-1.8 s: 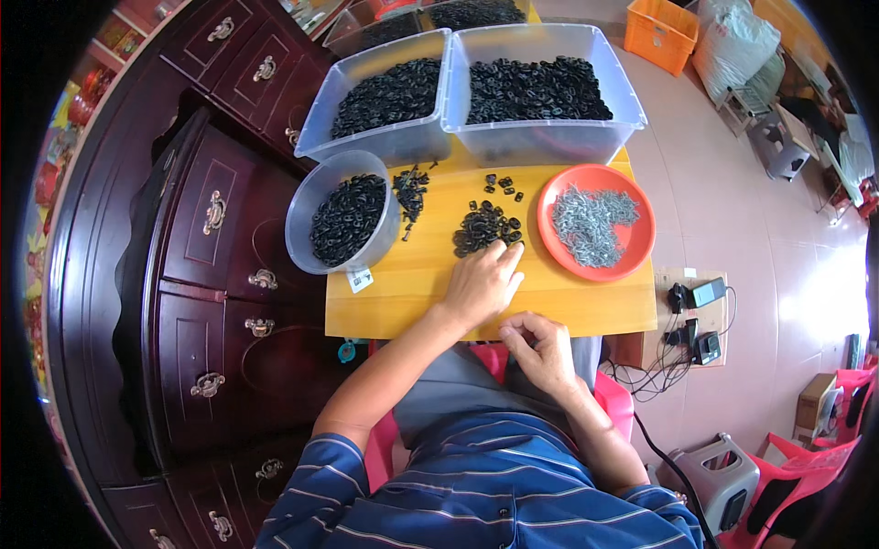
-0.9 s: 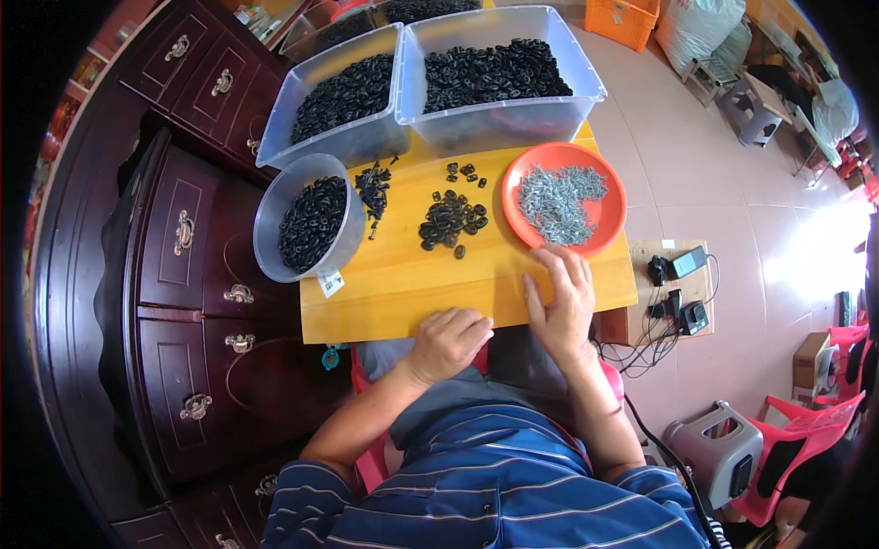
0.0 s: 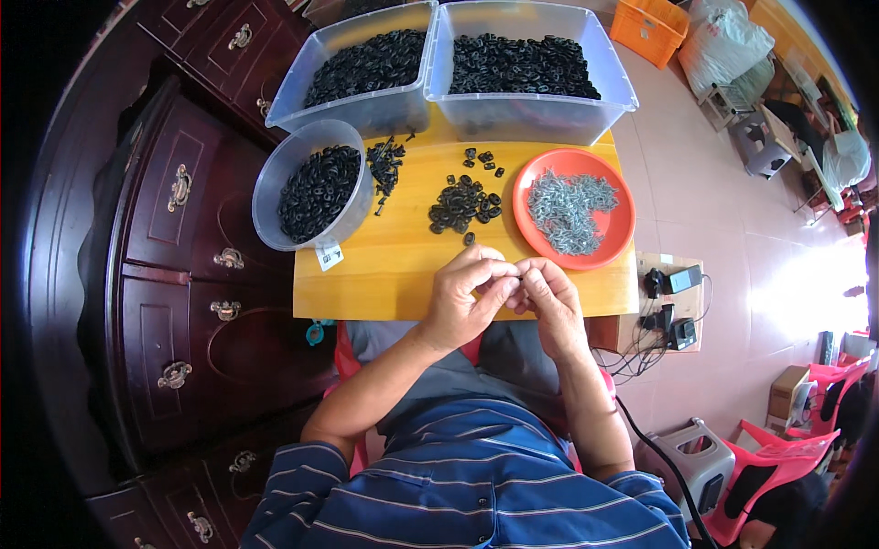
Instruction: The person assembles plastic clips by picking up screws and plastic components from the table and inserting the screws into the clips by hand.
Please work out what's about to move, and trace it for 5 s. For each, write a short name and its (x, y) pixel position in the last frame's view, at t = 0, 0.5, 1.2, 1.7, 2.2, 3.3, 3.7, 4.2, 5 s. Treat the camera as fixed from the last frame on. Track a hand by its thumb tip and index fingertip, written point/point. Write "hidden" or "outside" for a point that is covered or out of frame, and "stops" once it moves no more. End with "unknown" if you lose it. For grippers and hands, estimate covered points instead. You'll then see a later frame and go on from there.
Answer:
black plastic clip base: hidden hidden (593, 257) (590, 257) hidden (580, 254) (569, 260) stops
left hand: (513, 278)/(514, 274) (557, 264)/(562, 258) (557, 231)/(550, 228) (559, 235)/(551, 233) (561, 241)/(555, 240) (559, 213)/(566, 212) (561, 219)/(568, 217) (556, 224)/(560, 224) (556, 242)/(565, 227)
right hand: (533, 272)/(516, 271) (559, 268)/(555, 260) (600, 261)/(598, 245) (597, 260)/(597, 247) unknown

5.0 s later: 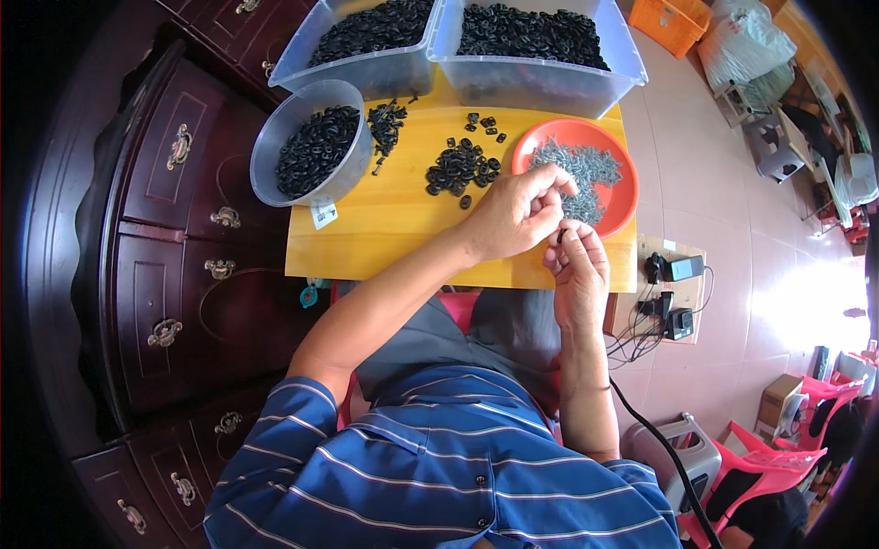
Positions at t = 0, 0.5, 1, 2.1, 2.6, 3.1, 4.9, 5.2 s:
black plastic clip base: (563, 235) hidden hidden hidden hidden hidden (468, 242) (469, 243)
left hand: (554, 209)/(565, 195) (496, 266)/(508, 241) (478, 273)/(492, 247) (454, 245)/(450, 244) (427, 221)/(426, 228) (427, 220)/(427, 225) (453, 242)/(453, 243) (453, 243)/(454, 243)
right hand: (571, 232)/(565, 223) (508, 260)/(502, 268) (495, 259)/(492, 268) (473, 250)/(476, 252) (473, 226)/(479, 226) (486, 181)/(501, 185) (471, 248)/(471, 237) (470, 250)/(471, 239)

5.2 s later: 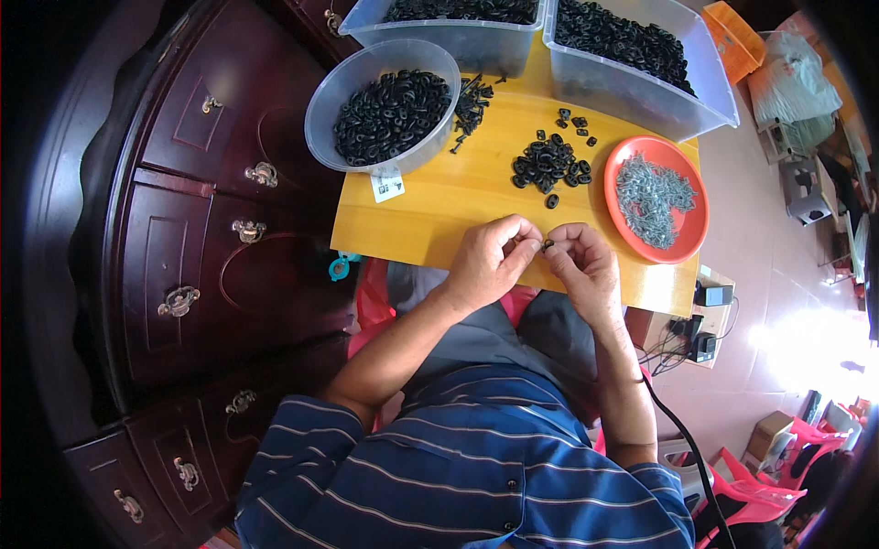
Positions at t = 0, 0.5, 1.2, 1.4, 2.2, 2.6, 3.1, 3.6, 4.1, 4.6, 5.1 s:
black plastic clip base: (548, 244) (545, 247) (544, 247) (541, 248) (545, 246) (569, 231) (581, 227) (580, 227) (578, 226) (579, 230) (569, 235)
black oval plastic clip cap: (552, 200) (552, 200) (552, 200) (552, 200) (552, 200) (552, 200) (546, 216) (540, 224) (538, 225) stops
left hand: (535, 242)/(535, 242) (534, 247)/(532, 245) (532, 246)/(531, 244) (531, 247)/(530, 245) (533, 247)/(532, 244) (541, 223)/(546, 199) (546, 226)/(547, 206) (535, 229)/(533, 223) (571, 287)/(573, 285) (576, 300)/(579, 288) (532, 238)/(537, 216)
right hand: (548, 252)/(551, 240) (546, 254)/(549, 245) (546, 252)/(548, 245) (545, 253)/(547, 247) (546, 251)/(548, 247) (568, 238)/(570, 229) (584, 231)/(583, 222) (585, 231)/(584, 221) (586, 231)/(584, 222) (582, 234)/(581, 227) (575, 240)/(574, 228)

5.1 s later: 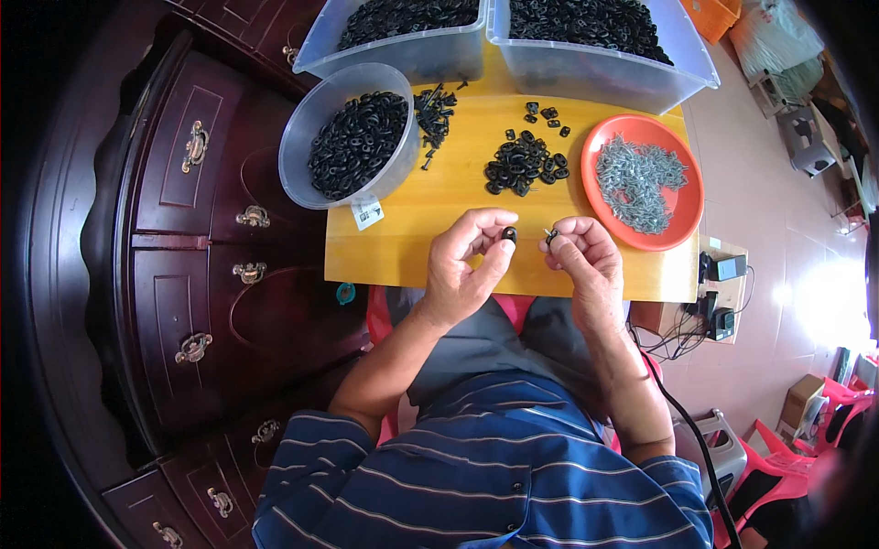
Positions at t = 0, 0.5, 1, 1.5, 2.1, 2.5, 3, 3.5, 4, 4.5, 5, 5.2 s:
black plastic clip base: (551, 236) (539, 245) (539, 244) (538, 246) (535, 246) (530, 251) (529, 252) (531, 253) (527, 253) (478, 229) (453, 213) (453, 213)
black oval plastic clip cap: (508, 235) (518, 240) (521, 241) (519, 240) (526, 245) (525, 251) (527, 252) (528, 253) (524, 253) (478, 228) (453, 213) (453, 213)
left hand: (510, 246)/(512, 223) (513, 252)/(521, 228) (518, 252)/(526, 229) (515, 249)/(524, 226) (520, 252)/(532, 234) (528, 265)/(540, 237) (530, 260)/(531, 227) (531, 261)/(532, 235) (527, 259)/(531, 237) (485, 238)/(483, 212) (530, 220)/(533, 190) (532, 229)/(536, 209)
right hand: (557, 240)/(556, 228) (544, 250)/(543, 238) (541, 251)/(540, 239) (542, 251)/(540, 237) (540, 252)/(538, 239) (539, 248)/(527, 248) (542, 244)/(529, 253) (545, 240)/(533, 254) (539, 242)/(528, 256) (531, 259)/(532, 258) stops

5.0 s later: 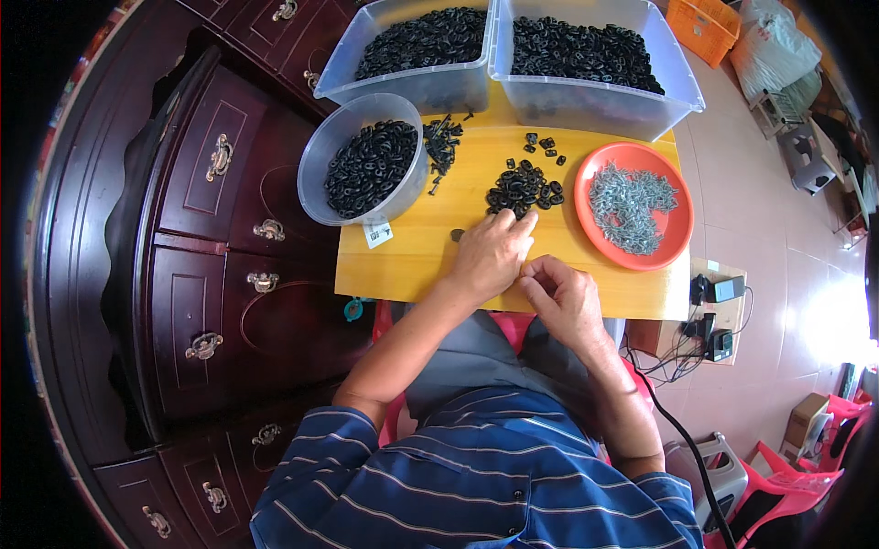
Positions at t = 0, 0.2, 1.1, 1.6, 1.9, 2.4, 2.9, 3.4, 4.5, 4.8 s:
black plastic clip base: hidden hidden hidden (543, 222) (531, 254) (525, 274) hidden hidden hidden (518, 265)
left hand: (529, 243)/(532, 215) (530, 252)/(535, 233) (504, 263)/(501, 259) (501, 258)/(501, 256) (504, 266)/(504, 264) (509, 282)/(511, 282) (500, 277)/(506, 278) (500, 271)/(508, 265) (502, 265)/(506, 250) (501, 264)/(504, 249)
right hand: (526, 282)/(530, 277) (530, 278)/(533, 274) (525, 212)/(535, 205) (545, 226)/(552, 229) (532, 258)/(542, 261) (523, 280)/(536, 288) (516, 280)/(528, 277) (519, 265)/(511, 257) (520, 260)/(519, 257) (522, 263)/(522, 256)

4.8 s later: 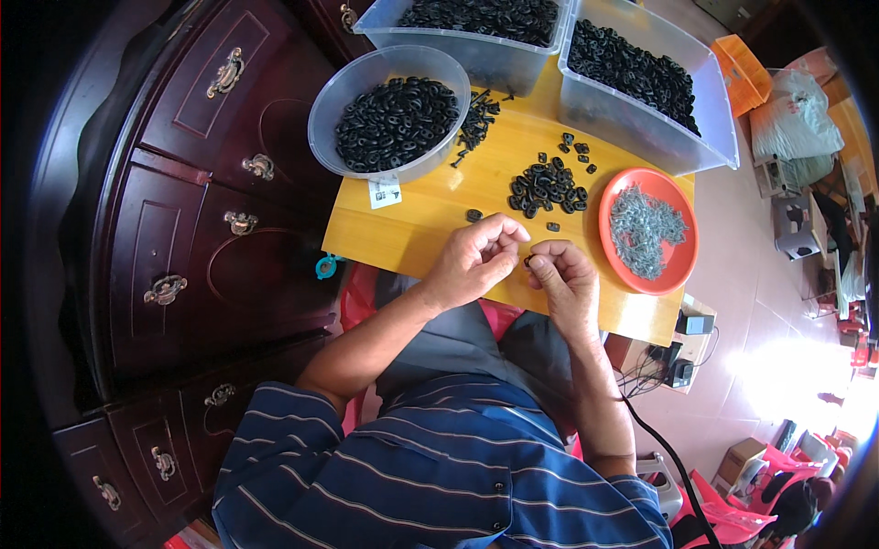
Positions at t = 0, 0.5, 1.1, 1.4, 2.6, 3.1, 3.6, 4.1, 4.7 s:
black plastic clip base: (529, 261) (528, 261) (526, 263) (524, 264) (523, 262) (583, 254) (583, 254) (571, 256) (566, 258)
left hand: (514, 256)/(522, 243) (517, 261)/(525, 243) (513, 263)/(525, 247) (515, 264)/(524, 251) (515, 262)/(526, 246) (517, 240)/(526, 213) (517, 232)/(522, 214) (511, 232)/(516, 213) (511, 241)/(508, 235)
right hand: (534, 260)/(534, 252) (536, 260)/(534, 245) (531, 262)/(536, 255) (528, 264)/(535, 259) (528, 261)/(537, 258) (591, 252)/(597, 250) (591, 253)/(597, 250) (577, 255)/(583, 253) (570, 256)/(577, 255)

